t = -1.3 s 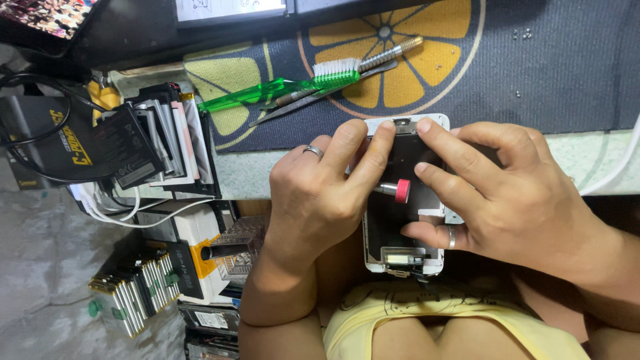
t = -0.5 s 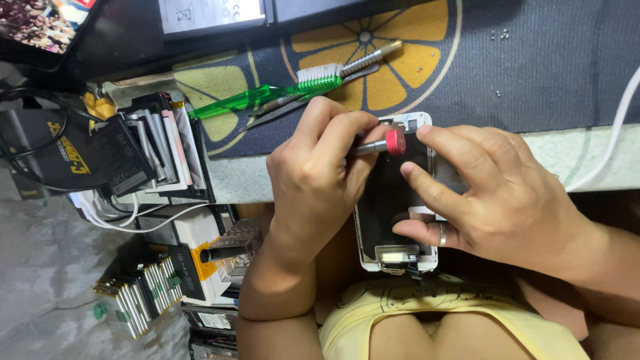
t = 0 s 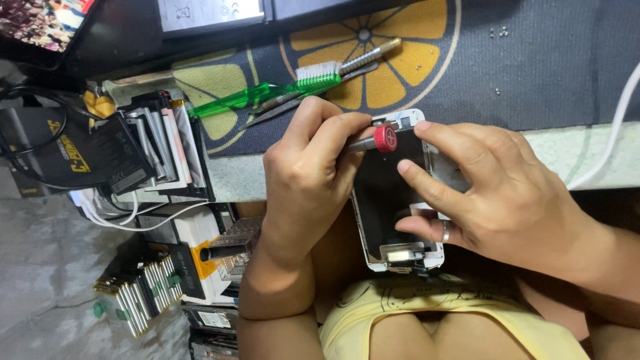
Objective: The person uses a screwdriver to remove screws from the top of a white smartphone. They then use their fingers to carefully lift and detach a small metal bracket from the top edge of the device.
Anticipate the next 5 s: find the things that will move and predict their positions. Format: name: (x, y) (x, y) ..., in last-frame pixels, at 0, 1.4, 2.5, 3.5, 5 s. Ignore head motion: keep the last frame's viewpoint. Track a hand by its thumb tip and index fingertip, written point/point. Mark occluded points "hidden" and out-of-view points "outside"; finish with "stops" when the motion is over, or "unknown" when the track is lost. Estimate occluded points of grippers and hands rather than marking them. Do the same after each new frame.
white smartphone screen assembly: (396, 192) (393, 192) (410, 187) stops
silver screwdriver with red cap: (356, 146) (263, 184) (322, 181) (332, 173) (331, 152)
left hand: (362, 141)/(364, 119) (257, 207)/(301, 157) (338, 178)/(337, 162) (346, 181)/(339, 161) (319, 168)/(332, 144)
right hand: (404, 219)/(404, 163) (420, 257)/(411, 170) (422, 204)/(420, 168) (416, 181)/(407, 130) (414, 179)/(411, 126)

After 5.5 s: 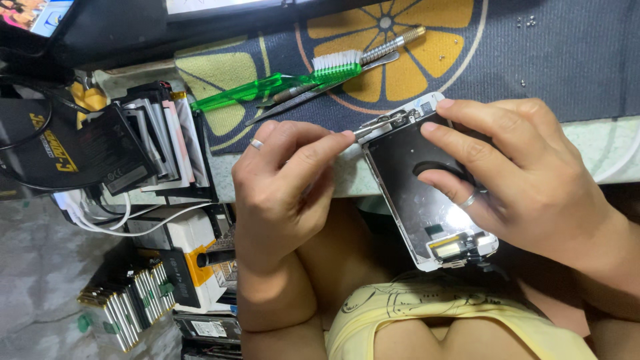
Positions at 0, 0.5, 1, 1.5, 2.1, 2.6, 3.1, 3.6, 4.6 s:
white smartphone screen assembly: (426, 182) (428, 182) (430, 183) (430, 182) (431, 182) (433, 187) (434, 189) stops
silver screwdriver with red cap: (340, 141) (344, 150) (351, 146) (352, 145) (349, 141) (371, 151) (365, 144) (388, 147) (409, 151)
small metal bracket: (384, 123) (384, 131) (388, 131) (389, 130) (389, 126) (408, 136) (402, 121) (420, 119) (439, 118)
left hand: (329, 161)/(345, 133) (334, 176)/(356, 143) (332, 163)/(354, 134) (331, 165)/(354, 136) (332, 161)/(348, 134) (351, 163)/(372, 135) (347, 153)/(369, 127) (362, 156)/(385, 130) (381, 159)/(414, 124)
right hand: (429, 174)/(430, 129) (429, 176)/(434, 131) (432, 180)/(435, 132) (432, 175)/(433, 115) (434, 171)/(434, 114) (433, 174)/(435, 112) (431, 177)/(443, 137) (433, 176)/(423, 140) (433, 184)/(435, 137)

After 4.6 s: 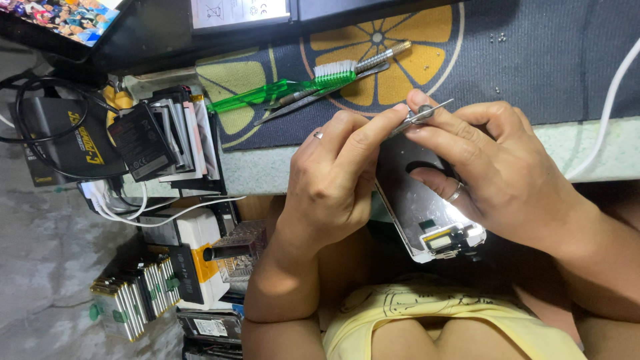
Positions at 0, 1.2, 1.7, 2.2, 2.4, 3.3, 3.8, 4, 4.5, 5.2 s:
white smartphone screen assembly: (421, 181) (418, 182) (420, 182) (425, 182) (422, 181) (418, 179) (412, 178) (406, 177) (413, 175) (416, 178)
silver screwdriver with red cap: (390, 133) (309, 115) stops
small metal bracket: (420, 114) hidden hidden (398, 117) (400, 116) (377, 129) (362, 163) (359, 158) (382, 150) (392, 153)
left hand: (372, 148)/(395, 113) (392, 136)/(416, 104) (405, 118)/(418, 97) (378, 120)/(371, 103) (381, 118)/(374, 104) (364, 141)/(350, 113) (340, 168)/(315, 129) (337, 163)/(311, 124) (372, 159)/(351, 113) (379, 162)/(361, 101)
right hand: (420, 175)/(416, 129) (418, 176)/(418, 118) (421, 174)/(421, 125) (420, 172)/(416, 121) (418, 172)/(417, 119) (418, 171)/(412, 123) (414, 183)/(408, 141) (400, 221)/(408, 139) (394, 225)/(402, 141) (388, 228)/(405, 139)

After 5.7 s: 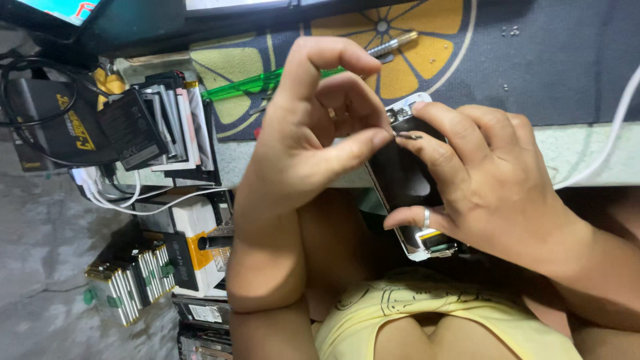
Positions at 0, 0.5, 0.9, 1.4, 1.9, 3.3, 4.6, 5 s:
small metal bracket: (406, 136) (372, 139) (402, 148) (407, 145) (399, 136) (383, 139) (387, 118) (391, 119)
left hand: (390, 138)/(364, 66) (352, 137)/(319, 73) (377, 143)/(355, 67) (384, 138)/(359, 63) (376, 133)/(349, 61) (373, 137)/(365, 95) (379, 123)/(378, 99) (377, 124)/(387, 101)
right hand: (388, 217)/(411, 129) (410, 216)/(415, 131) (402, 221)/(414, 135) stops

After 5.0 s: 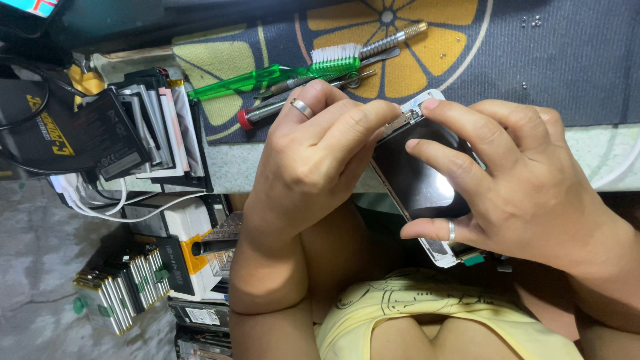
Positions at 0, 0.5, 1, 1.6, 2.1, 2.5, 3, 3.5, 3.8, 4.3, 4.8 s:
left hand: (382, 127)/(395, 103) (379, 137)/(399, 110) (383, 143)/(399, 107) (351, 135)/(373, 103) (359, 142)/(376, 120) (361, 143)/(379, 119) (364, 151)/(376, 120) (363, 150)/(376, 123) (362, 151)/(375, 124) (366, 151)/(386, 120) (364, 138)/(394, 116)
right hand: (403, 225)/(419, 139) (403, 224)/(419, 133) (402, 225)/(413, 126) (400, 225)/(404, 126) (398, 225)/(403, 127) (399, 226)/(402, 126) (398, 226)/(403, 127) (400, 232)/(417, 114) (400, 231)/(418, 116) (400, 228)/(414, 115) (404, 228)/(427, 125)

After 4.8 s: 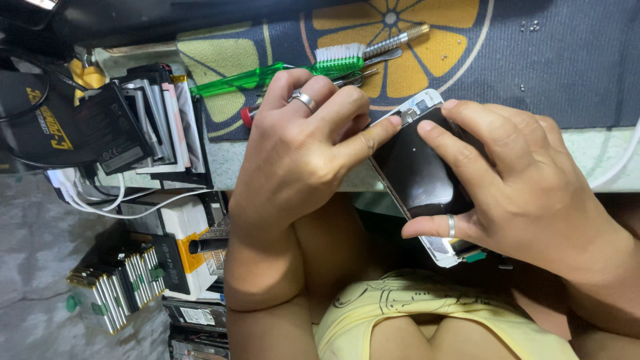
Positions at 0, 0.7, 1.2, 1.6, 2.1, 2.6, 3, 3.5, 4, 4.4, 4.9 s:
silver screwdriver with red cap: (305, 95) (312, 102) (317, 95) (321, 89) (302, 113) stops
left hand: (368, 137)/(398, 115) (380, 131)/(398, 103) (374, 125)/(396, 102) (347, 108)/(359, 75) (370, 140)/(384, 113) (381, 146)/(393, 121) (381, 142)/(395, 115) (382, 140)/(394, 110) (383, 138)/(396, 110) (379, 143)/(394, 109) (381, 136)/(388, 109)
right hand: (405, 227)/(430, 125) (408, 227)/(428, 127) (410, 226)/(429, 127) (404, 220)/(430, 122) (403, 214)/(429, 120) (403, 217)/(419, 113) (402, 218)/(416, 113) (399, 217)/(427, 115) (404, 216)/(423, 125) (404, 218)/(432, 130) (403, 217)/(430, 122)

